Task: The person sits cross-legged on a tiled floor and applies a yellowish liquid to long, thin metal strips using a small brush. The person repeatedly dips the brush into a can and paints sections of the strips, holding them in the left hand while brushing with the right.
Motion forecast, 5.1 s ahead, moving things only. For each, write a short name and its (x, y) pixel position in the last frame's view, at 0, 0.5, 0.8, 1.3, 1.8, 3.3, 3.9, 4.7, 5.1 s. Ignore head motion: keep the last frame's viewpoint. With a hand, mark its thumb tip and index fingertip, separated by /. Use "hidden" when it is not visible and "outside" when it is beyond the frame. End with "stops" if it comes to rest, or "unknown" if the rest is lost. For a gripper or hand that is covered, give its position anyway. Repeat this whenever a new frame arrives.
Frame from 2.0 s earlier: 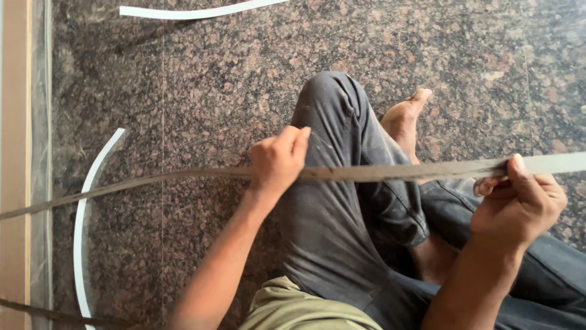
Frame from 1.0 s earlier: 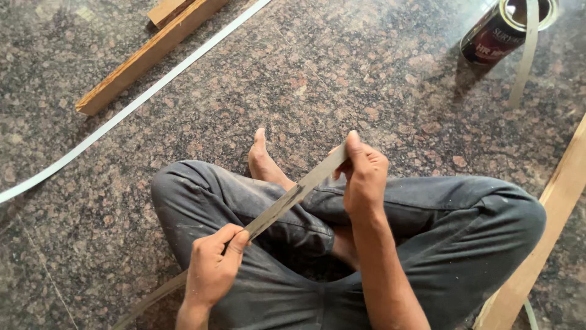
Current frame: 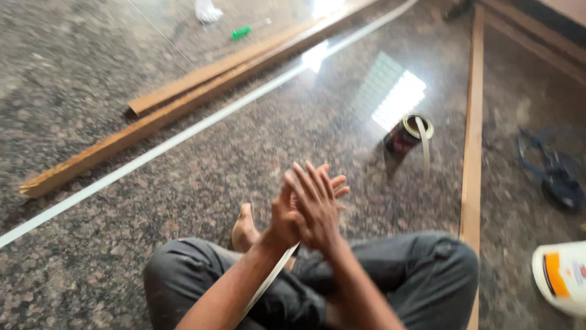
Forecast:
long grey-brown strip: (273, 275) (273, 275) (273, 275) (273, 275) (273, 275) (273, 275) (273, 275) (273, 275) (295, 267)
short white applicator strip: (426, 147) (426, 147) (467, 145) (461, 141) (483, 132) (477, 150) (472, 159) (479, 154) (487, 155)
left hand: (285, 172)/(320, 161) (347, 196)/(339, 161) (340, 206)/(336, 186) (332, 217)/(327, 202) (331, 224)/(329, 209) (332, 231)/(332, 216) (332, 232)/(331, 219) (334, 232)/(331, 220) (333, 221)/(325, 213)
right hand: (295, 213)/(293, 175) (370, 177)/(352, 185) (468, 150)/(488, 151) (461, 147)/(456, 150) (488, 136)/(483, 138) (475, 150)/(469, 151) (475, 151)/(465, 148) (476, 146)/(470, 149) (494, 140)/(478, 139)

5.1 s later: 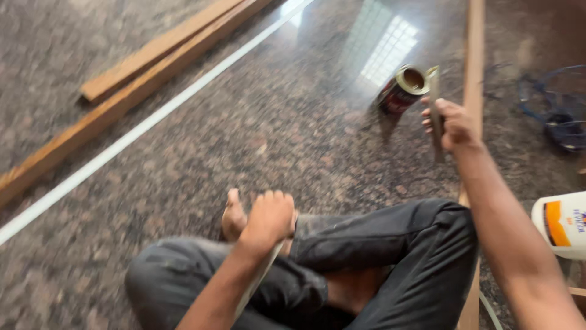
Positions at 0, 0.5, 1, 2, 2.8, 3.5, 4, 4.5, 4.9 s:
long grey-brown strip: (261, 273) (259, 306) (264, 283) (211, 286) (216, 282) stops
short white applicator strip: (436, 116) (401, 208) (341, 226) (345, 230) (344, 220) (351, 200) (347, 196) (339, 212) (363, 208)
left hand: (296, 212)/(288, 205) (290, 237)/(269, 243) (285, 228)/(289, 232) (274, 231)/(282, 233) (274, 231)/(283, 233) (276, 231)/(283, 234) (277, 236)/(286, 237) stops
right hand: (441, 98)/(426, 99) (410, 203)/(395, 188) (346, 240)/(339, 218) (334, 234)/(314, 211) (336, 227)/(316, 205) (341, 199)/(327, 181) (340, 201)/(319, 181) (336, 216)/(323, 195) (349, 204)/(336, 186)

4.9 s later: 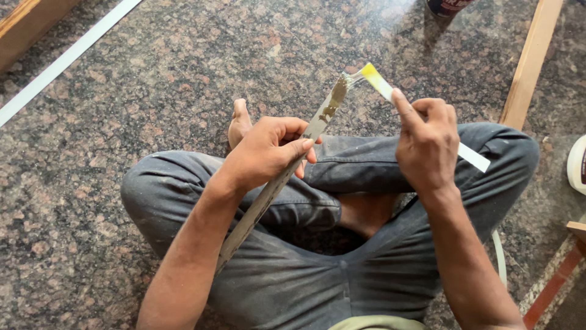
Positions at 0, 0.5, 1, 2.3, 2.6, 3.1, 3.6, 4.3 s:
long grey-brown strip: (276, 184) (273, 187) (270, 190) (284, 185) (291, 189) (286, 192) (283, 194) (298, 182)
short white applicator strip: (421, 121) (391, 109) (402, 129) (397, 157) (396, 160) (375, 158) (391, 168) (371, 183)
left hand: (312, 142)/(321, 143) (312, 144)/(321, 145) (311, 149)/(317, 148) (286, 193)/(293, 189) (285, 203)/(295, 196) (284, 203)/(294, 190) (284, 199)/(293, 188) (301, 186)/(309, 177)
right hand: (402, 115)/(394, 90) (392, 112)/(368, 92) (389, 137)/(364, 115) (388, 173)/(356, 144) (377, 174)/(348, 145) (372, 169)/(343, 147) (374, 187)/(347, 153) (365, 198)/(340, 171)

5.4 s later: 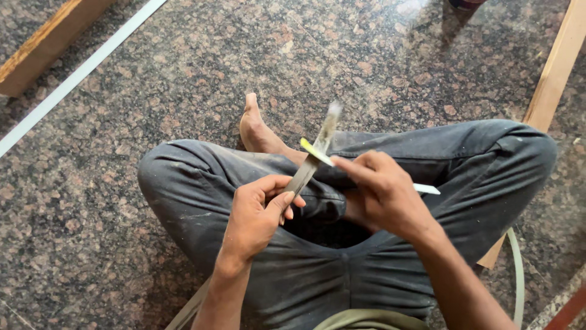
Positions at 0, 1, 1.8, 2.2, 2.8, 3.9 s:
long grey-brown strip: (295, 186) (293, 185) (282, 187) (279, 185) (279, 185) (299, 164)
short white applicator strip: (368, 175) (372, 157) (366, 180) (363, 169) (341, 194) (369, 166)
left hand: (292, 192)/(301, 187) (292, 192)/(299, 194) (280, 196)/(289, 193) (279, 194)/(288, 191) (280, 193)/(291, 190) (299, 167)/(312, 166)
right hand: (355, 184)/(335, 159) (364, 163)/(340, 138) (352, 193)/(323, 164) (361, 164)/(349, 160) (336, 191)/(332, 195) (365, 172)/(339, 148)

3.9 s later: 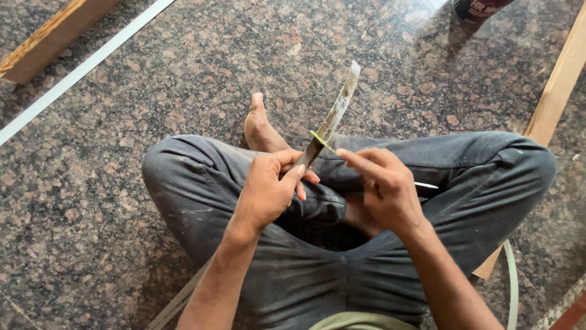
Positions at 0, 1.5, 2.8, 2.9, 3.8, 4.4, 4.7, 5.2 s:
long grey-brown strip: (301, 164) (282, 180) (283, 192) (280, 192) (283, 193) (282, 186) (287, 181) (290, 175)
short white applicator strip: (371, 169) (348, 188) (359, 183) (343, 185) (353, 182) (337, 193) (364, 176) (350, 190)
left hand: (301, 168)/(314, 167) (281, 186)/(287, 181) (277, 198)/(278, 202) (275, 197)/(276, 205) (278, 200)/(278, 209) (278, 188)/(281, 196) (282, 187)/(287, 194) (286, 180)/(294, 187)
right hand: (366, 175)/(342, 150) (338, 193)/(318, 174) (343, 191)/(320, 169) (337, 194)/(309, 174) (338, 192)/(314, 170) (329, 193)/(314, 181) (348, 183)/(327, 162) (341, 199)/(315, 170)

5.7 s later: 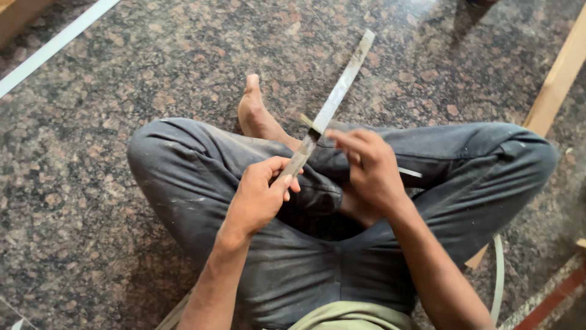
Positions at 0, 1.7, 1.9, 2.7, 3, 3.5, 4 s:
long grey-brown strip: (295, 163) outside outside (297, 162) (300, 159) (295, 161) (293, 159)
short white applicator strip: (357, 151) hidden hidden (383, 163) (366, 154) (366, 173) (348, 171)
left hand: (291, 177)/(300, 173) (305, 166)/(305, 159) (297, 175)/(296, 169) (288, 170)/(293, 174) (290, 167)/(294, 169) (287, 170)/(290, 163) (279, 174)/(282, 177)

